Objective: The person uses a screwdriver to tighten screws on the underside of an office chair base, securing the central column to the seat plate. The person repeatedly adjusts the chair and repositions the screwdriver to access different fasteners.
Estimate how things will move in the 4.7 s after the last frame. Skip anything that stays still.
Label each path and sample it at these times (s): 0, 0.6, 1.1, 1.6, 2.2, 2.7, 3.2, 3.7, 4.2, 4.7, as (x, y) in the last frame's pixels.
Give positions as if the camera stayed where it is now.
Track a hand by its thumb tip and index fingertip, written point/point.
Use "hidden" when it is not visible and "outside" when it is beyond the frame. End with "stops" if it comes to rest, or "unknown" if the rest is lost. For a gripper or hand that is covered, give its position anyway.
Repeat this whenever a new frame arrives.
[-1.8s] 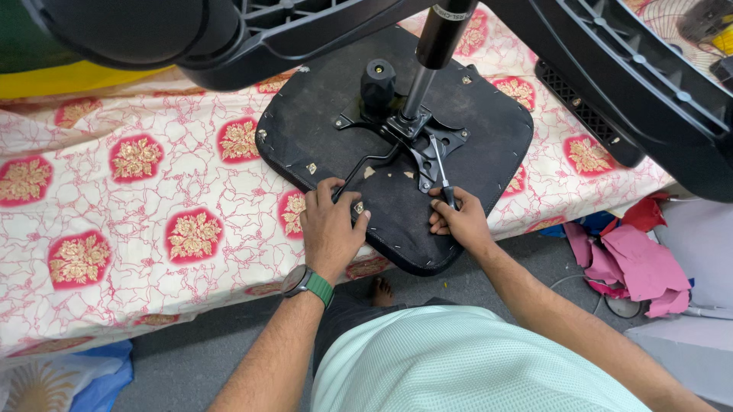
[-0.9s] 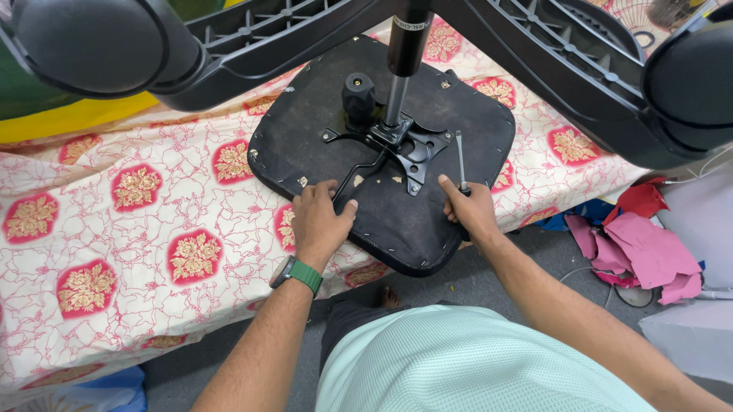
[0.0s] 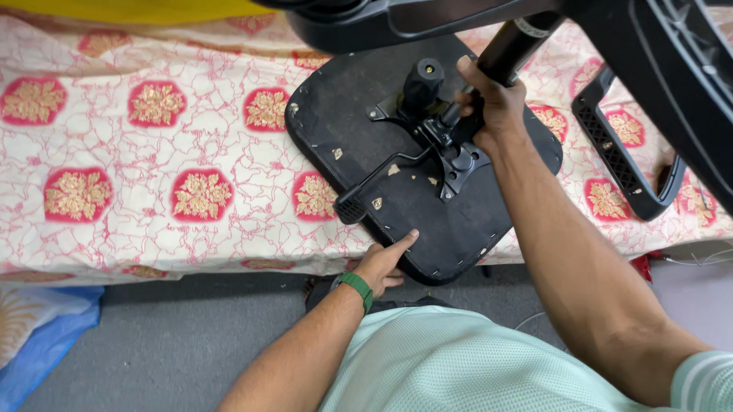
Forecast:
black office chair with wheeled base: (441, 128) (434, 126) (429, 112) (421, 107) (410, 116) (403, 125) (415, 133) (418, 130) (422, 129) (417, 123)
black-handled flat screwdriver with bright shaft: (472, 124) (472, 113) (480, 73) (458, 98) (474, 113) (493, 178) (495, 243) (510, 242) (515, 199) (509, 192)
left hand: (415, 234)/(402, 244) (393, 227)/(380, 241) (337, 188)/(329, 204) (305, 153)/(291, 169) (304, 159)/(290, 176) (340, 189)/(299, 199) (356, 202)/(295, 174) (360, 212)/(305, 174) (366, 215)/(312, 185) (366, 217)/(310, 186)
right hand: (463, 64)/(475, 67) (471, 45)/(491, 55) (462, 17)/(477, 26) (447, 25)/(451, 31) (451, 56)/(449, 45) (469, 168)/(462, 151) (482, 230)/(476, 216) (498, 225)/(489, 211) (502, 189)/(493, 181) (491, 185)/(487, 176)

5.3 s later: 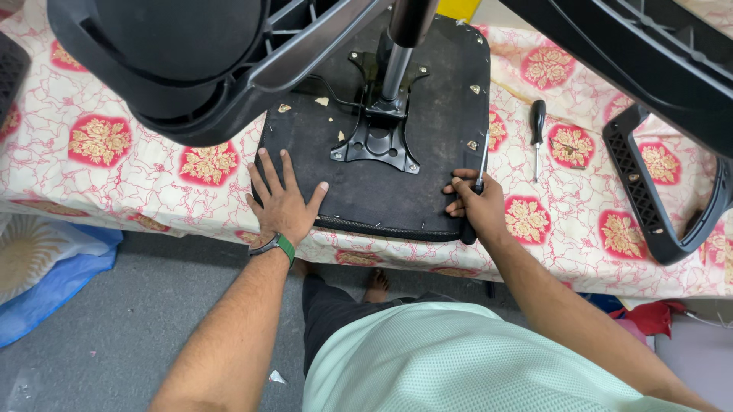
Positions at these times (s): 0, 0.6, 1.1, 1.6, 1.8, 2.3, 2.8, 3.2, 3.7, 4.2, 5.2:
black-handled flat screwdriver with bright shaft: (476, 191) (478, 190) (479, 191) (483, 193) (541, 179) (547, 177) (498, 173) (467, 178) (449, 190) (514, 181) hidden
black-handled screwdriver with thin shaft: (537, 137) (537, 137) (537, 137) (537, 137) (537, 137) (540, 133) (492, 118) (465, 129) (432, 130) (407, 140) (454, 154)
left hand: (325, 187)/(283, 153) (327, 186)/(284, 152) (326, 186)/(285, 151) (326, 185)/(284, 150) (325, 185)/(282, 151) (325, 187)/(284, 153) (325, 186)/(283, 152) (349, 176)/(318, 156) (421, 171)/(426, 165) (394, 179)/(405, 177) (422, 182)/(427, 169)
right hand: (458, 181)/(457, 175) (457, 182)/(456, 178) (458, 182)/(455, 177) (465, 183)/(460, 190) (524, 163)/(525, 167) (528, 166)/(532, 174) (490, 154)/(477, 152) (450, 168)/(443, 169) (432, 191)/(426, 192) (503, 187)/(510, 171) (464, 142)/(470, 124)

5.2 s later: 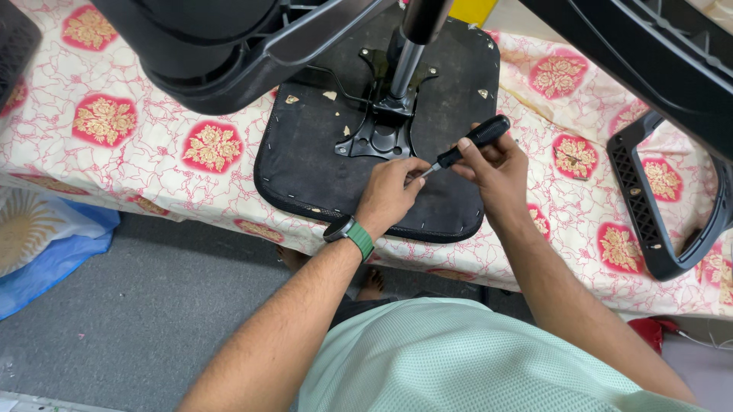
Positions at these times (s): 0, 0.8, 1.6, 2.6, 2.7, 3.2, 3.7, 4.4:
black-handled screwdriver with thin shaft: (455, 153) (452, 133) (447, 138) (438, 137) (438, 137) (437, 140) (452, 142) (442, 138)
right hand: (465, 143)/(471, 126) (449, 135)/(476, 96) (443, 143)/(466, 109) (440, 139)/(452, 94) (439, 137)/(448, 94) (437, 134)/(443, 103) (460, 139)/(463, 110) (444, 133)/(451, 96)

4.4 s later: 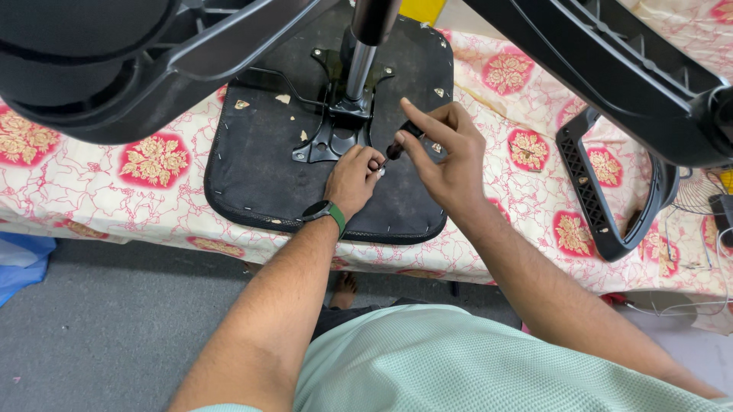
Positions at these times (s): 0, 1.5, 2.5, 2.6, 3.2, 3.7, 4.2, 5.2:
right hand: (400, 137)/(404, 99) (403, 138)/(407, 109) (417, 132)/(415, 94) (407, 133)/(410, 103) (425, 133)/(418, 101) (422, 137)/(416, 98) (426, 133)/(419, 98) (414, 132)/(418, 101)

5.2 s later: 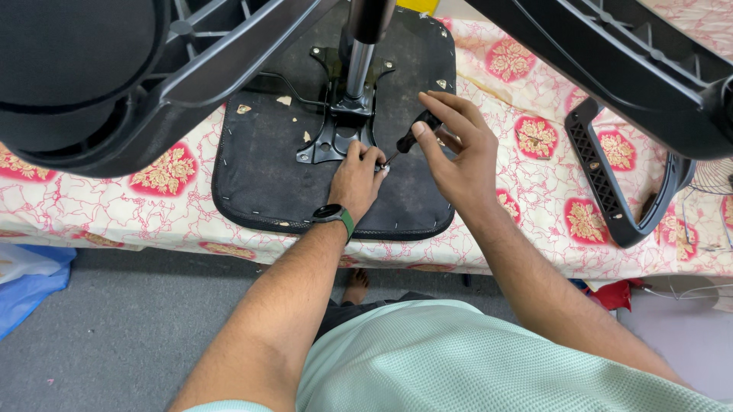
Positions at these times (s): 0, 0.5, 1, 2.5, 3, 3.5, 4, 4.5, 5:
black-handled screwdriver with thin shaft: (410, 140) (409, 141) (409, 141) (421, 134) (442, 134) (416, 153) (401, 159) (400, 159) (406, 155)
right hand: (419, 129)/(422, 97) (420, 126)/(420, 97) (417, 128)/(418, 104) (440, 127)/(443, 87) (473, 132)/(486, 124) (452, 173)/(442, 175) (428, 175)/(418, 188) (422, 172)/(416, 187) (424, 174)/(428, 173)

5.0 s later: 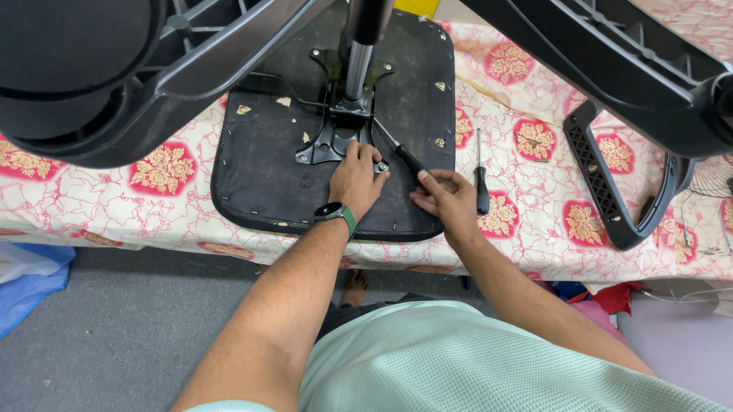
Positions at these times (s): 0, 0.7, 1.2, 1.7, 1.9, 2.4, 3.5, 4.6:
black-handled screwdriver with thin shaft: (405, 156) (429, 130) (412, 141) (407, 142) (406, 139) (403, 141) (407, 145) (409, 155)
left hand: (387, 174)/(375, 157) (386, 178)/(383, 152) (384, 174)/(384, 163) (382, 174)/(382, 163) (381, 175)/(381, 163) (383, 176)/(380, 164) (387, 177)/(384, 167) (401, 167)/(400, 163)
right hand: (424, 174)/(427, 174) (437, 128)/(453, 88) (418, 137)/(430, 94) (411, 140)/(421, 99) (416, 138)/(422, 91) (412, 136)/(409, 104) (405, 131)/(411, 114) (412, 149)/(420, 106)

